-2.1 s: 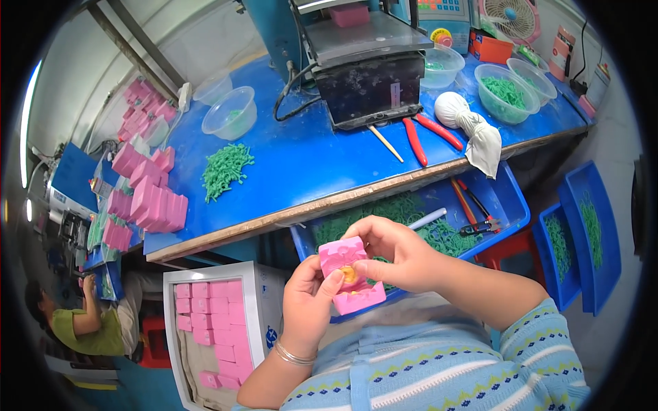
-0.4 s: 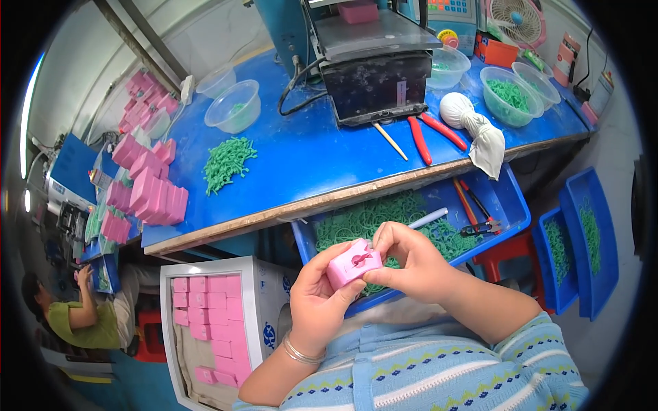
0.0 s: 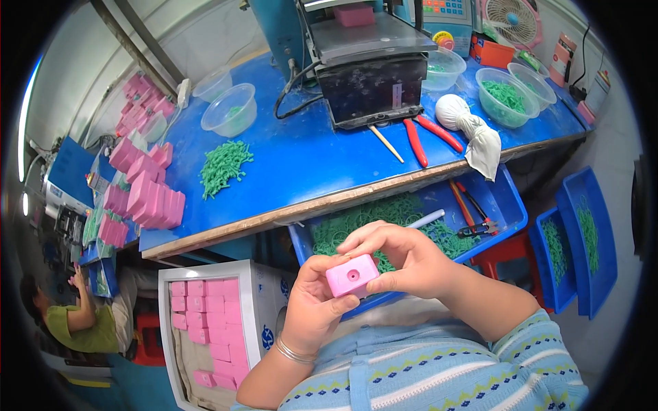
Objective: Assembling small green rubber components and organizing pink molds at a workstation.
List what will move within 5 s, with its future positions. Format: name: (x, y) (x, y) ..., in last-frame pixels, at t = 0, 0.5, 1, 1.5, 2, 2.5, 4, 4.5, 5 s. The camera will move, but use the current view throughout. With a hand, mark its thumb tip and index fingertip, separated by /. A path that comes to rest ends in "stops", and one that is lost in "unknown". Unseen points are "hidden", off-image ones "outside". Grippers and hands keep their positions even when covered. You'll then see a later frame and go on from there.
pink silicone mold: (353, 275) (294, 172) (283, 188) (308, 173) (353, 260) (357, 222) hidden hidden hidden
pink silicone mold: (354, 15) (354, 15) (399, 68) (348, 171) (307, 159) (307, 159) (134, 287) (197, 354) (199, 350)
clear plastic plate: (370, 38) (370, 38) (404, 123) (353, 248) (375, 253) (367, 257) hidden hidden hidden
left hand: (354, 300)/(340, 259) (322, 224)/(304, 166) (291, 213)/(273, 165) (325, 204)/(284, 145) (374, 299)/(351, 272) (319, 272)/(317, 214) (158, 290)/(112, 291) (215, 355)/(191, 347) (219, 382)/(200, 365)
right hand: (364, 289)/(354, 257) (414, 35)/(376, 65) (459, 161)/(411, 141) (407, 272)/(368, 246) (403, 314)/(367, 283) (421, 305)/(383, 276) (439, 30)/(437, 46) unknown

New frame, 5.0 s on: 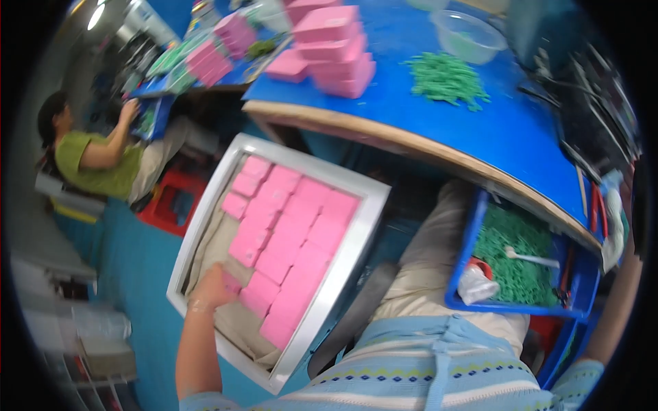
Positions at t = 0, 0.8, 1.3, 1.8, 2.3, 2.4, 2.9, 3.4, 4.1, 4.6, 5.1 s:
pink silicone mold: (230, 284) (547, 284) (551, 311) (552, 278) (560, 278) (561, 287) (567, 295) (545, 304) (536, 290) (532, 265) (534, 284)
green molded ring piece: hidden hidden hidden hidden (532, 269) (530, 282) (523, 276) (509, 275) (503, 278) (505, 282) (507, 285)
left hand: (236, 294)/(222, 264) (511, 306)/(544, 269) (534, 305)/(525, 287) (496, 255)/(512, 241) (518, 311)/(504, 235) (519, 327)/(512, 235) (529, 256)/(527, 244) (499, 227)/(523, 263) (490, 218)/(522, 250) (521, 282)/(515, 240) (506, 247)/(511, 247)

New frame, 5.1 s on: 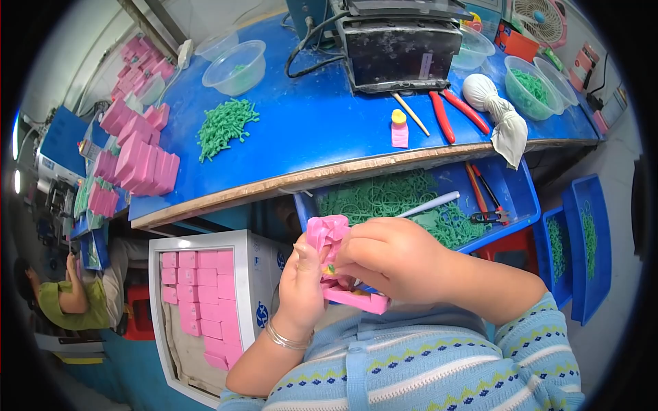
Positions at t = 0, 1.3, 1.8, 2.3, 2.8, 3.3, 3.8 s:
pink silicone mold: (334, 262) (307, 124) (333, 111) stops
green molded ring piece: (331, 269) (420, 169) (372, 217) (384, 255) (390, 258) (396, 242) hidden
left hand: (294, 242)/(335, 229) (321, 147)/(288, 119) (380, 238)/(382, 221) (371, 250)/(379, 236) (366, 266)/(376, 248) (391, 269)/(397, 279) (370, 218)/(350, 184)
right hand: (350, 277)/(347, 263) (441, 183)/(412, 167) (398, 233)/(378, 198) (385, 240)/(369, 210) (402, 250)/(400, 237) (407, 234)/(406, 241) (544, 81)/(545, 72)

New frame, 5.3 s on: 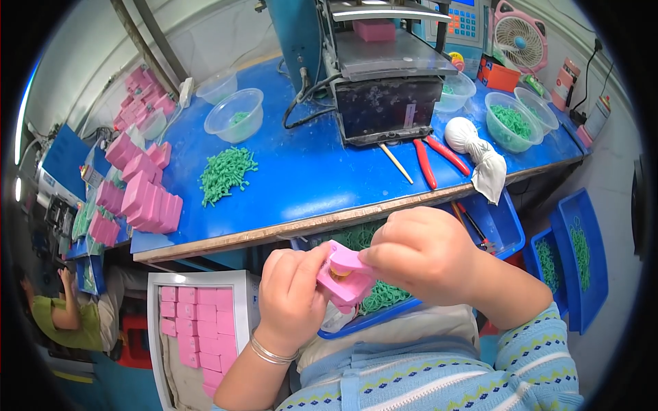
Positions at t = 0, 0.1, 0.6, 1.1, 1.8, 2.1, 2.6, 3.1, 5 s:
pink silicone mold: (374, 30) (374, 30) (374, 30) (374, 30) (374, 30) (374, 30) (374, 30) (374, 30) (394, 214)
pink silicone mold: (344, 279) (348, 283) (384, 330) (372, 298) (360, 301) (361, 307) (365, 311) (360, 277) (295, 199)
clear plastic plate: (391, 55) (391, 55) (391, 55) (391, 55) (391, 55) (391, 55) (391, 55) (391, 55) (393, 255)
left hand: (323, 276)/(327, 245) (325, 278)/(336, 248) (374, 324)/(373, 301) (371, 307)/(362, 281) (354, 299)/(342, 278) (360, 308)/(348, 284) (356, 309)/(354, 279) (350, 294)/(350, 249) (322, 231)/(277, 163)
right hand: (380, 274)/(379, 258) (383, 284)/(380, 268) (352, 292)/(376, 277) (353, 289)/(375, 271) (364, 294)/(364, 269) (361, 312)/(362, 282) (370, 313)/(367, 288) (370, 292)/(371, 267) (447, 273)/(400, 243)

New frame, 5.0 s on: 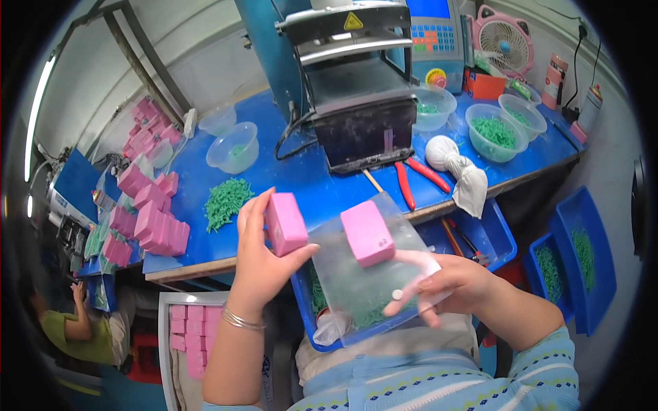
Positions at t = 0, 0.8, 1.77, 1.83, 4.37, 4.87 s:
pink silicone mold: (367, 233) (295, 196) (303, 204) (302, 211) (203, 384) (204, 383)
pink silicone mold: (287, 223) (362, 295) (374, 86) (370, 78) hidden hidden
clear plastic plate: (372, 269) (383, 280) (384, 128) (382, 114) hidden hidden
left hand: (312, 250)/(271, 192) (357, 316)/(360, 318) (312, 219)/(291, 203) (309, 228)/(287, 213) (217, 391)/(198, 377) (219, 391)/(197, 375)
right hand: (424, 285)/(384, 260) (394, 332)/(366, 310) (460, 123)/(412, 120) (450, 109)/(409, 109) unknown

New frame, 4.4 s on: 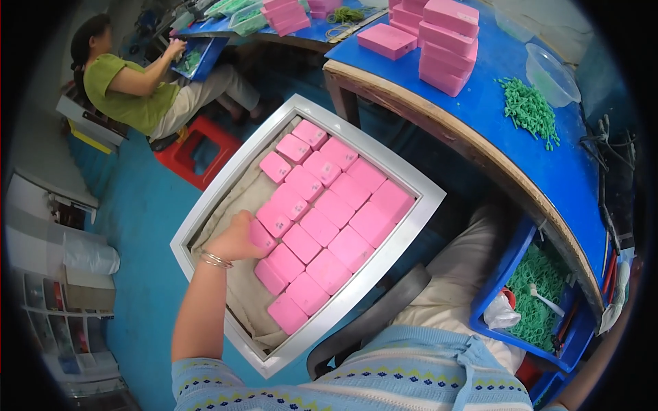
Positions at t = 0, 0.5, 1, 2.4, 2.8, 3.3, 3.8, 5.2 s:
left hand: (266, 254)/(252, 218) (268, 254)/(253, 214) (267, 282)/(251, 210) (437, 241)/(433, 235) (438, 242)/(434, 235) (435, 245)/(430, 240) (435, 236)/(428, 233) (427, 257)/(426, 251)

